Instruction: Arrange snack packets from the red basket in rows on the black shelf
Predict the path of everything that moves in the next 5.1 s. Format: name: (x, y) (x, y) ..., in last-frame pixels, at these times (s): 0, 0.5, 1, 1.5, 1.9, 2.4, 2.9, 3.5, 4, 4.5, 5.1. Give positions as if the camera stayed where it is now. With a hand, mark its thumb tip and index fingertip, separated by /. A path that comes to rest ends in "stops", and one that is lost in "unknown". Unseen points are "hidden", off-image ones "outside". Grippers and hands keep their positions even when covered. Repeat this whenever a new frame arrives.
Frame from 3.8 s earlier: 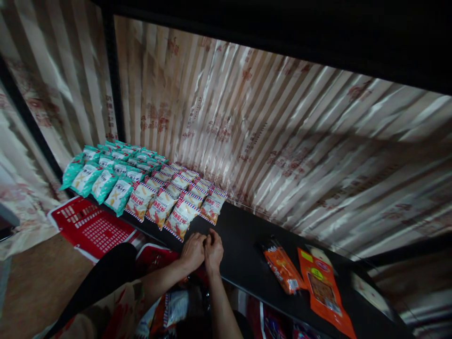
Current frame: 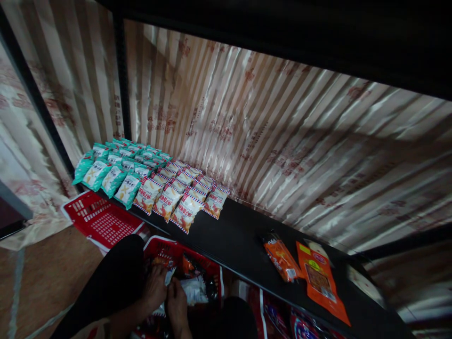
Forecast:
white snack packet with striped edges: (165, 287) (167, 289) (168, 298) (166, 316) (166, 323) (169, 321) (180, 310) (197, 301) (200, 294) (206, 280) (211, 284)
left hand: (161, 287)/(168, 270) (166, 282)/(169, 265) (172, 268)/(176, 265) (175, 269)/(177, 266) (180, 268)/(179, 264) (183, 265)/(183, 266) (185, 257)/(185, 256) (192, 255)/(191, 251) (192, 253)/(190, 250) (192, 247)/(186, 245) (193, 261)/(187, 257)
right hand: (173, 285)/(169, 277) (173, 280)/(171, 277) (175, 283)/(174, 276) (176, 290)/(177, 279) (180, 290)/(179, 278) (186, 292)/(186, 275) (195, 288)/(195, 268) (201, 282)/(202, 263) (205, 278)/(204, 264) unknown

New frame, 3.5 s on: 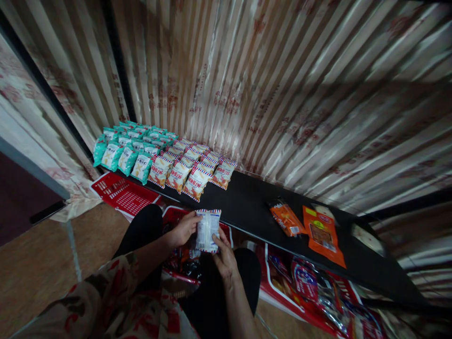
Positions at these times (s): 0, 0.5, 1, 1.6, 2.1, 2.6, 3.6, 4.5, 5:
white snack packet with striped edges: (208, 231) (207, 228) (210, 218) (213, 219) (214, 223) (209, 227) (204, 241) (198, 241) (195, 245)
left hand: (204, 217)/(204, 215) (205, 216)/(203, 214) (204, 211)/(198, 210) (206, 220)/(200, 218) (206, 227)/(200, 220) (199, 231)/(197, 211) (199, 248)/(208, 237) (195, 240)/(200, 234) (196, 231)/(198, 235)

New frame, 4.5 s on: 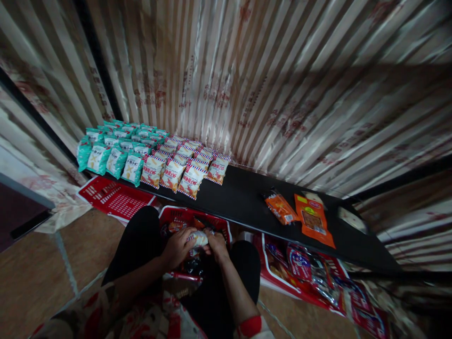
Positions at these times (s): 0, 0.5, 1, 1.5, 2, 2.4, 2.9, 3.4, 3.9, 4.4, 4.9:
white snack packet with striped edges: (198, 239) (195, 244) (192, 243) (197, 238) (201, 233) (205, 228) (211, 222) (212, 214) (216, 202) (219, 195) (221, 188)
left hand: (194, 239)/(199, 232) (195, 230)/(197, 233) (197, 226)/(195, 230) (200, 227)/(198, 228) (202, 223)/(200, 219) (206, 225)/(205, 219) (209, 226)/(208, 219) (208, 217)/(208, 209) (211, 205)/(211, 198) (213, 198)/(211, 191) (212, 200)/(213, 189)
right hand: (203, 228)/(205, 237) (205, 229)/(203, 235) (194, 237)/(191, 234) (198, 232)/(197, 228) (207, 225)/(202, 225) (212, 222)/(206, 222) (218, 218)/(211, 217) (220, 215)/(215, 211) (219, 210)/(219, 202) (221, 201)/(221, 198) (223, 193)/(223, 190)

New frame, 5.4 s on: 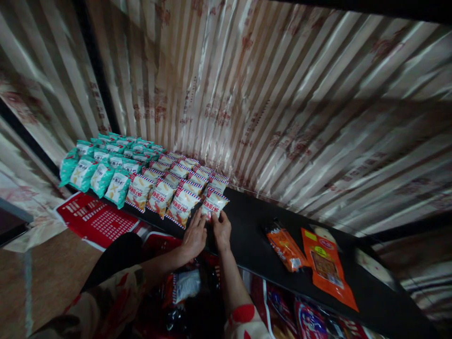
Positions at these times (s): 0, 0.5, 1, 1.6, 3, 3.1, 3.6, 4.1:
white snack packet with striped edges: (186, 285) (186, 285) (186, 285) (186, 285) (182, 285) (181, 287) (172, 297) (161, 297)
left hand: (203, 230)/(206, 214) (202, 224)/(205, 209) (202, 224)/(205, 209) (202, 229)/(206, 212) (173, 299)/(181, 279) (169, 297)/(178, 280) (159, 294)/(171, 284) (151, 293)/(162, 278)
right hand: (214, 213)/(214, 209) (213, 208)/(215, 203) (212, 208)/(217, 204) (212, 216)/(219, 212) (193, 283)/(198, 275) (190, 289)/(196, 280) (178, 303)/(183, 293) (165, 302)/(172, 295)

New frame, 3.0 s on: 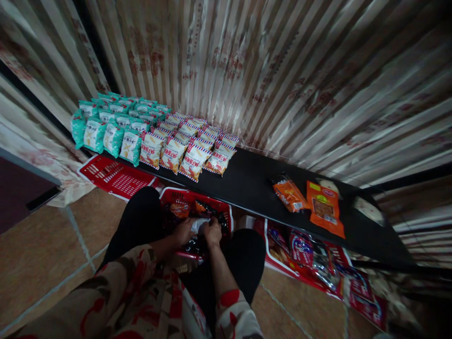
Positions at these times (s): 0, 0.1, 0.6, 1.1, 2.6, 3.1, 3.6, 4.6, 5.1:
white snack packet with striped edges: (198, 225) (198, 227) (191, 232) (183, 232) (187, 214) (187, 217) (186, 216) (186, 221) (188, 221)
left hand: (193, 234)/(198, 221) (189, 232)/(195, 222) (181, 231)/(190, 225) (175, 230)/(182, 220) (184, 206)/(181, 197) (186, 204)/(186, 206) (184, 205)/(184, 205) (181, 208)/(185, 207) (181, 209)/(182, 206)
right hand: (208, 223)/(212, 218) (206, 227)/(210, 222) (197, 236)/(200, 230) (187, 234)/(192, 230) (188, 221)/(196, 221) (185, 227)/(193, 227) unknown

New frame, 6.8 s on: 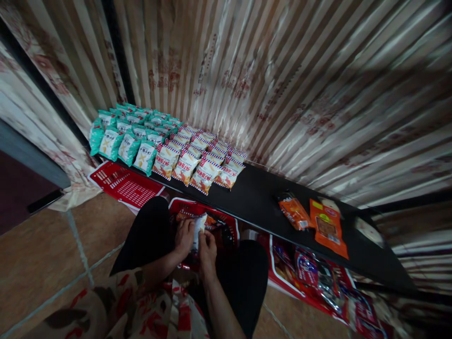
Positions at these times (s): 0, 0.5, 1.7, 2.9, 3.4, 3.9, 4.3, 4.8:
white snack packet with striped edges: (198, 232) (193, 232) (208, 227) (225, 212) (231, 203) (234, 193) (233, 187) (229, 182)
left hand: (191, 224)/(195, 223) (195, 222)/(196, 224) (207, 215)/(207, 219) (213, 218)/(214, 212) (217, 210)/(218, 204) (219, 212)/(223, 198) stops
right hand: (202, 231)/(203, 231) (201, 234)/(199, 229) (213, 233)/(213, 227) (226, 219)/(225, 213) (229, 212)/(230, 205) (232, 201)/(233, 195) (229, 195)/(230, 191) (227, 190)/(232, 184)

